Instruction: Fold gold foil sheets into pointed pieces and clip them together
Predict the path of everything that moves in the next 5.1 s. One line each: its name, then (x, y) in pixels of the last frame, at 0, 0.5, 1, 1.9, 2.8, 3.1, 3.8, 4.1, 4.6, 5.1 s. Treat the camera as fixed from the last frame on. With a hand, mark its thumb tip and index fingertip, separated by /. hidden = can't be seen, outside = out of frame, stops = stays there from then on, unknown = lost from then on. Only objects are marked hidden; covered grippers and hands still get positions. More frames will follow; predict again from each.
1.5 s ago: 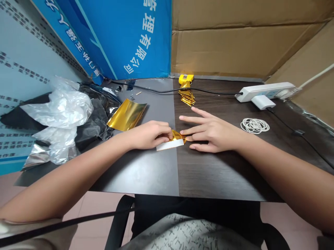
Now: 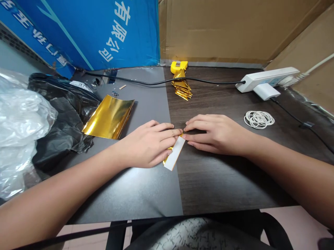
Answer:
folded pointed gold foil piece: (173, 151) (173, 152) (173, 154) (180, 190) (172, 158) stops
left hand: (172, 151)/(176, 142) (172, 151)/(174, 144) (173, 154)/(181, 139) (183, 188)/(180, 175) (173, 169)/(172, 150) stops
right hand: (190, 143)/(185, 139) (190, 145)/(184, 140) (192, 151)/(183, 146) (186, 209)/(201, 206) (181, 181)/(181, 178) (180, 181)/(180, 180) (177, 174)/(180, 174) (179, 178)/(179, 179) (180, 175)/(182, 179) (177, 174)/(181, 177)

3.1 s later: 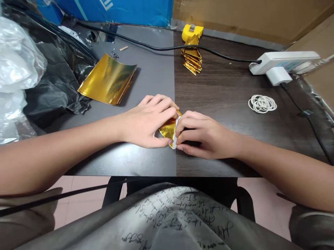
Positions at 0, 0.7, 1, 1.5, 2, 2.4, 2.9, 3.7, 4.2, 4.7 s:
folded pointed gold foil piece: (171, 129) (171, 128) (170, 128) (170, 128) (170, 128) (171, 128) (172, 130) (173, 131) (173, 130) (177, 137)
left hand: (171, 140)/(172, 121) (171, 140)/(174, 120) (171, 140)/(173, 121) (171, 140)/(174, 120) (171, 140)/(173, 120) (171, 140)/(173, 120) (173, 140)/(175, 120) (164, 143)/(175, 123) (161, 138)/(171, 123) (161, 155)/(164, 147)
right hand: (177, 147)/(177, 147) (175, 142)/(177, 143) (177, 145)/(177, 146) (178, 143)/(179, 146) (175, 142)/(178, 145) (176, 146)/(180, 148) (181, 150)/(180, 149) (191, 122)/(184, 117) (190, 127)/(188, 128) (199, 149)/(195, 148)

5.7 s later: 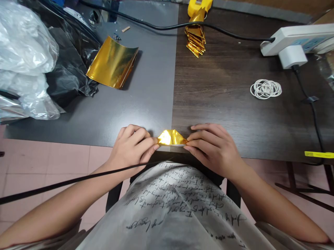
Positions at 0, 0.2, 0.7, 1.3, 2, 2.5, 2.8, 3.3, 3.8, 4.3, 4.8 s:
folded pointed gold foil piece: (171, 138) (171, 138) (170, 138) (170, 138) (171, 138) (175, 126) (180, 85) (186, 42) (195, 10) (194, 17) (195, 18)
left hand: (155, 144)/(155, 144) (156, 142)/(154, 144) (157, 140)/(151, 144) (153, 139)/(149, 144) (157, 151)/(156, 143) (159, 123)/(155, 128) (179, 78)/(171, 84) (193, 42)/(183, 46) (190, 13)/(194, 14) (184, 32)/(190, 36) (187, 32)/(193, 32)
right hand: (187, 146)/(189, 146) (186, 142)/(189, 144) (185, 140)/(189, 142) (188, 138)/(192, 143) (184, 153)/(185, 147) (193, 121)/(195, 126) (200, 79)/(201, 88) (196, 44)/(196, 54) (205, 17)/(197, 18) (201, 26)/(196, 27) (201, 24)/(196, 25)

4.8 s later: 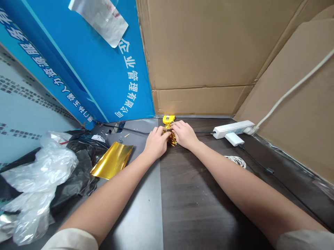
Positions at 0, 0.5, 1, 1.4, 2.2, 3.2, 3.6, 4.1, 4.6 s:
gold foil sheet with white back: (112, 160) (112, 160) (112, 160) (112, 160) (115, 156) (133, 150) (162, 165) (166, 160) (168, 165)
left hand: (165, 136)/(170, 134) (165, 137)/(173, 132) (166, 136)/(172, 134) (167, 136)/(173, 134) (126, 166)/(124, 168) (113, 148)/(112, 147) (153, 158)/(147, 158) (156, 162)/(148, 145) (158, 178)/(155, 162)
right hand: (173, 130)/(171, 129) (174, 131)/(170, 130) (175, 130)/(170, 129) (174, 131)/(170, 130) (177, 131)/(171, 126) (153, 131)/(153, 121) (168, 161)/(173, 151) (175, 163)/(181, 142) (178, 161)/(180, 157)

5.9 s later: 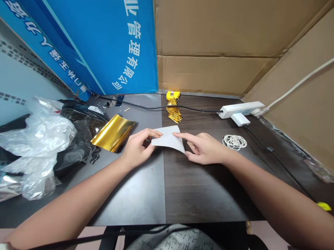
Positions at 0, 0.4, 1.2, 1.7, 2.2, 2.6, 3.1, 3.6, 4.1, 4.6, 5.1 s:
gold foil sheet with white back: (169, 138) (171, 135) (177, 133) (173, 152) (173, 155) (174, 157) (174, 157) (173, 159) (174, 161) (171, 149) (169, 147)
left hand: (156, 142)/(159, 141) (160, 145)/(163, 144) (173, 144)/(155, 122) (181, 145)/(176, 141) (179, 147)/(169, 146) (179, 148)/(169, 148) (176, 142)/(169, 147) (175, 143)/(168, 148) (175, 143)/(168, 149) (169, 135)/(163, 140) (164, 135)/(160, 139)
right hand: (188, 152)/(172, 136) (182, 141)/(175, 137) (185, 132)/(192, 128) (179, 145)/(179, 136) (177, 148)/(177, 140) (178, 149)/(176, 141) (178, 149)/(176, 141) (176, 143)/(181, 148) (179, 139)/(184, 149) (173, 150)/(184, 154) (177, 152)/(174, 129)

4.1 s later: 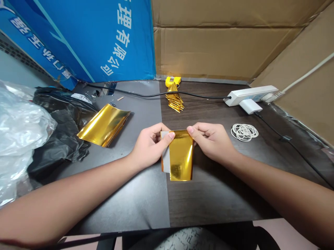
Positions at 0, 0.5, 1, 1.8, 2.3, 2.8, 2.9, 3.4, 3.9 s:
gold foil sheet with white back: (178, 155) (173, 141) (170, 140) (172, 144) (173, 144) (166, 148) (167, 146) (168, 145) (169, 144)
left hand: (179, 133)/(170, 141) (172, 123)/(164, 131) (164, 126)/(159, 131) (173, 152)/(170, 132) (171, 154)/(172, 131) (158, 148)/(173, 138) (158, 142)/(172, 139) (162, 150)/(158, 135) (162, 149)/(158, 148)
right hand: (184, 128)/(189, 141) (176, 142)/(188, 147) (180, 145)/(176, 119) (179, 153)/(171, 131) (186, 159)/(173, 124) (177, 151)/(176, 139) (176, 150)/(180, 143) (176, 147)/(175, 133) (179, 143)/(181, 143)

